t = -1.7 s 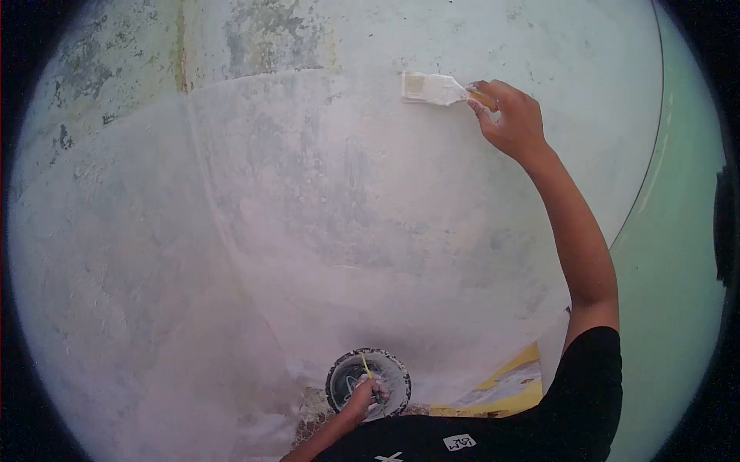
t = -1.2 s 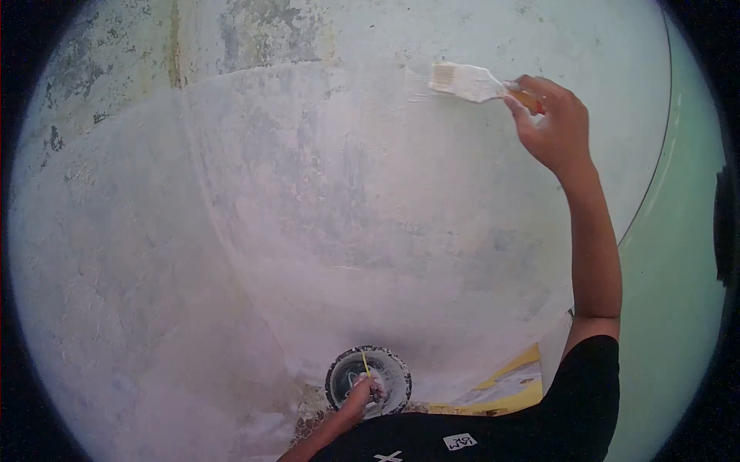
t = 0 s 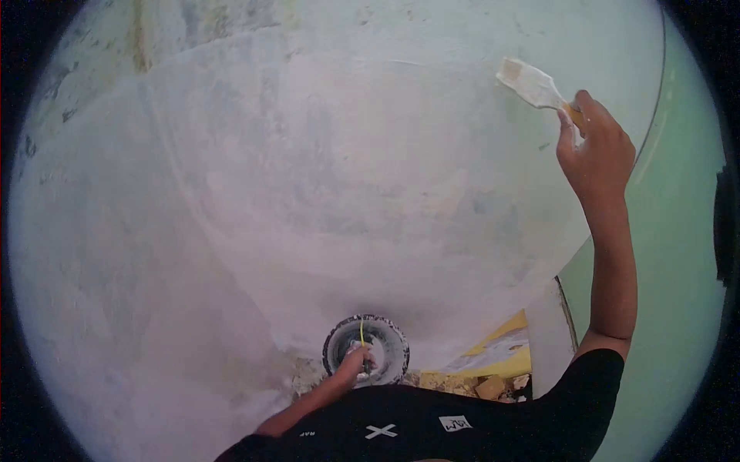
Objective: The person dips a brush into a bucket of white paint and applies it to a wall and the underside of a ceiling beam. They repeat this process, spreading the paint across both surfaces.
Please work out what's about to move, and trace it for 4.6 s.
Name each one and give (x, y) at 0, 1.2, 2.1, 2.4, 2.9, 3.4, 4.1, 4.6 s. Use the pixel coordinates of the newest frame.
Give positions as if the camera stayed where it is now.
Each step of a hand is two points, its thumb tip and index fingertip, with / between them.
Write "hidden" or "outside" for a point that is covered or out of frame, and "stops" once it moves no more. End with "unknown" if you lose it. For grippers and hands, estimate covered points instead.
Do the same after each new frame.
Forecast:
white paintbrush: (539, 89) (566, 86) (520, 54) (572, 79) (524, 77) (532, 72) (556, 68) (582, 90)
black paint bucket with yellow handle: (365, 352) (366, 349) (368, 348) (370, 341) (369, 334) (373, 345) stops
left hand: (367, 350)/(370, 348) (369, 348)/(373, 345) (376, 340)/(377, 341) (373, 333)/(373, 335) (360, 328)/(364, 330) (371, 336)/(374, 338) (368, 335)/(372, 335) (373, 333)/(375, 335)
right hand: (570, 120)/(576, 103) (596, 113)/(598, 86) (553, 78)/(557, 62) (593, 96)/(601, 90) (533, 107)/(530, 115) (536, 105)/(534, 116) (563, 110)/(565, 120) (599, 118)/(599, 130)

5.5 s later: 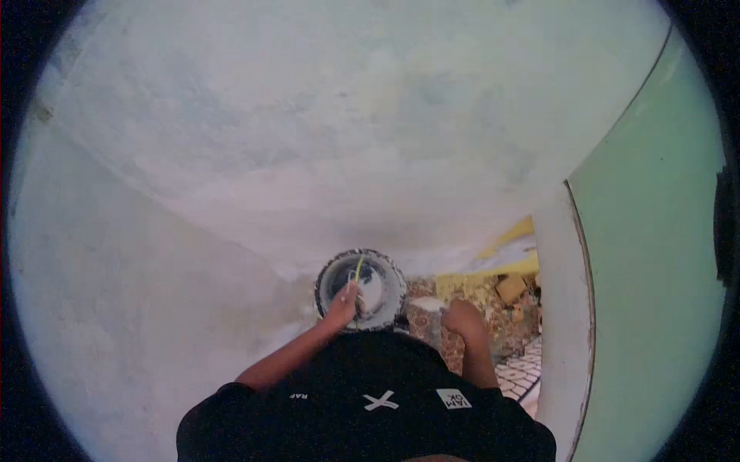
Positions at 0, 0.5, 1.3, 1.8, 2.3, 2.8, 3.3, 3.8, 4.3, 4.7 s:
white paintbrush: (432, 305) (444, 288) (382, 288) (372, 289) (380, 287) (368, 299) (375, 310) (420, 343) (439, 382) (429, 363)
black paint bucket with yellow handle: (361, 291) (363, 300) (371, 297) (368, 291) (364, 284) (342, 272) (344, 269) (350, 272) (338, 282) (313, 282)
left hand: (355, 282)/(358, 293) (355, 295)/(361, 302) (361, 303)/(369, 307) (362, 305)/(369, 305) (353, 289)/(359, 290) (332, 271)/(339, 271) (336, 265)/(347, 267) (347, 272)/(359, 273) (325, 271)/(338, 275) (300, 265)/(314, 270)
right hand: (441, 312)/(452, 313) (455, 295)/(464, 299) (394, 293)/(393, 290) (380, 285)/(380, 281) (391, 295)/(392, 295) (367, 320)/(368, 316) (365, 323)/(362, 322) (404, 355)/(399, 353) (419, 380)/(418, 376) (404, 357)/(404, 357)

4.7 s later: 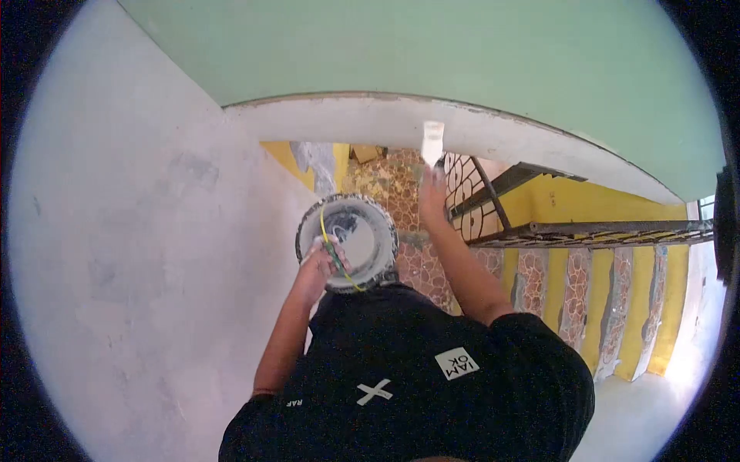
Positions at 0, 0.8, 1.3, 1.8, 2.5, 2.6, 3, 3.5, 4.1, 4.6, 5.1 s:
white paintbrush: (432, 149) (474, 201) (457, 194) (448, 206) (430, 162) (432, 155) (438, 138) (443, 143) (450, 149) (455, 146) (481, 132)
black paint bucket with yellow handle: (347, 243) (358, 227) (355, 228) (351, 225) (342, 223) (339, 223) (332, 226) (330, 222) (336, 231) (340, 241) (355, 236)
left hand: (329, 255)/(334, 242) (352, 225)/(352, 224) (331, 225)/(336, 225) (329, 225)/(335, 227) (319, 214)/(322, 221) (316, 218)/(322, 223) (316, 219)/(324, 223) (317, 211)/(322, 217) (310, 224)/(319, 223) (316, 234)/(322, 226) (328, 234)/(333, 223)
right hand: (426, 171)/(426, 175) (469, 214)/(467, 218) (458, 209)/(457, 211) (448, 220)/(449, 220) (433, 180)/(428, 183) (428, 176)/(427, 177) (431, 163)/(437, 163) (436, 165)/(444, 160) (444, 168)/(453, 162) (452, 162)/(459, 160) (476, 150)/(481, 148)

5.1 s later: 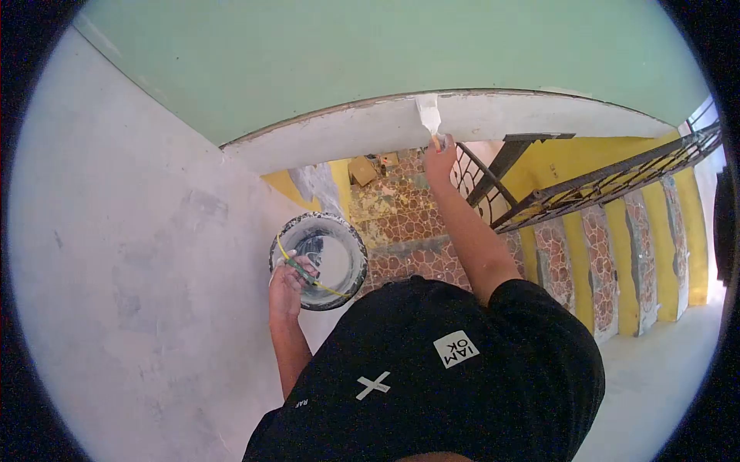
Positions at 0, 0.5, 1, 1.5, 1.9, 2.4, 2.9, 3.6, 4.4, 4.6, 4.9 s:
white paintbrush: (431, 119) (431, 143) (426, 124) (416, 27) (432, 141) (402, 7) (376, 198) (327, 247) (336, 257) (349, 258) (361, 259)
black paint bucket with yellow handle: (318, 261) (319, 261) (316, 262) (316, 264) (313, 262) (310, 264) (307, 261) (285, 256) (295, 255) (301, 255) (309, 262)
left hand: (290, 264)/(296, 253) (286, 260)/(295, 248) (287, 263)/(296, 254) (284, 259)/(292, 248) (288, 266)/(292, 254) (286, 257)/(294, 247) (286, 263)/(296, 254) (274, 255)/(291, 246) (277, 249)/(296, 245) (282, 246)/(300, 243) (288, 242)/(298, 245)
right hand: (432, 140)/(438, 135) (430, 161)/(439, 161) (430, 144)/(424, 153) (423, 54)/(414, 62) (439, 150)/(434, 157) (409, 36)/(403, 45) (392, 209)/(389, 211) (339, 256)/(341, 251) (352, 261)/(353, 254) (364, 261)/(365, 253) (376, 267)/(383, 257)

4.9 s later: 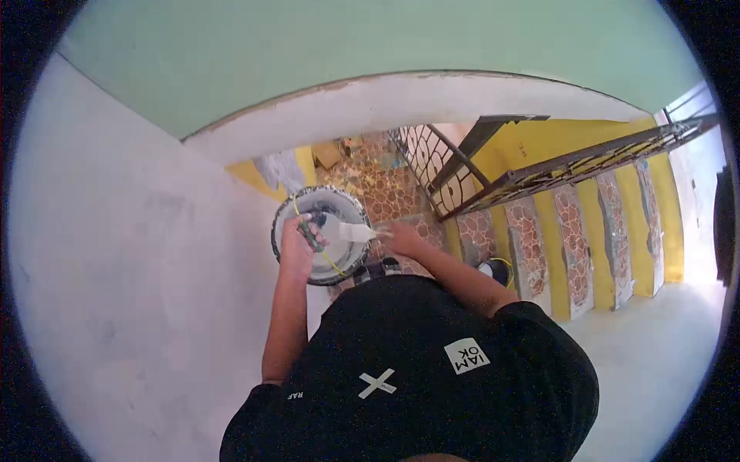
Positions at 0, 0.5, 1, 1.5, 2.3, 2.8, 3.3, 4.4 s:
white paintbrush: (361, 233) (366, 237) (363, 239) (390, 163) (406, 92) (406, 92) (407, 112) (403, 129)
black paint bucket with yellow handle: (321, 234) (324, 244) (324, 242) (315, 248) (300, 251) (307, 246) (306, 244) (307, 238)
left hand: (299, 214)/(308, 218) (295, 220)/(305, 225) (294, 227)/(308, 228) (283, 231)/(295, 234) (265, 240)/(279, 241) (273, 236)/(284, 239) stops
right hand: (378, 239)/(382, 230) (383, 247)/(386, 242) (379, 246)/(385, 244) (404, 182)/(405, 181) (410, 115)/(416, 108) (411, 115)/(417, 108) (407, 134)/(413, 130) (405, 142)/(411, 144)

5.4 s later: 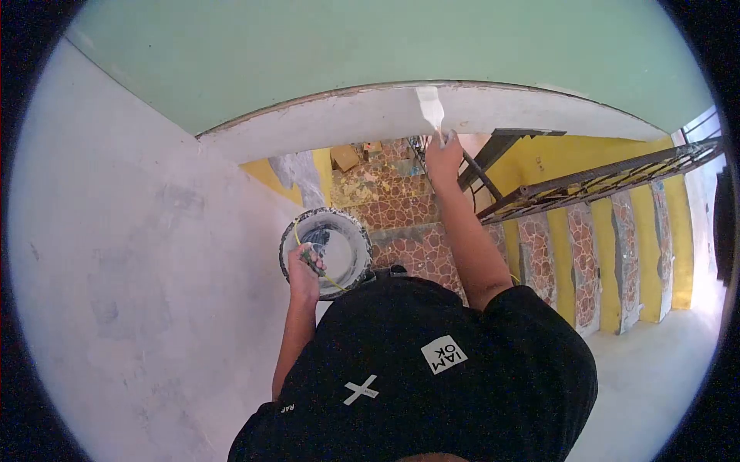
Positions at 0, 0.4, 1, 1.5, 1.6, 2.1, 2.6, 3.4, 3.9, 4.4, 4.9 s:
white paintbrush: (432, 112) (423, 156) (421, 146) (428, 124) (429, 117) (447, 106) (435, 118) (416, 145) (418, 119) (411, 111) (410, 127)
right hand: (436, 132)/(440, 133) (421, 168)/(420, 171) (421, 154)/(417, 156) (429, 134)/(428, 135) (432, 127)/(431, 128) (447, 130)/(445, 130) (438, 134)/(439, 137) (418, 155)/(420, 159) (421, 131)/(423, 135) (413, 131)/(417, 135) (412, 142)/(418, 141)

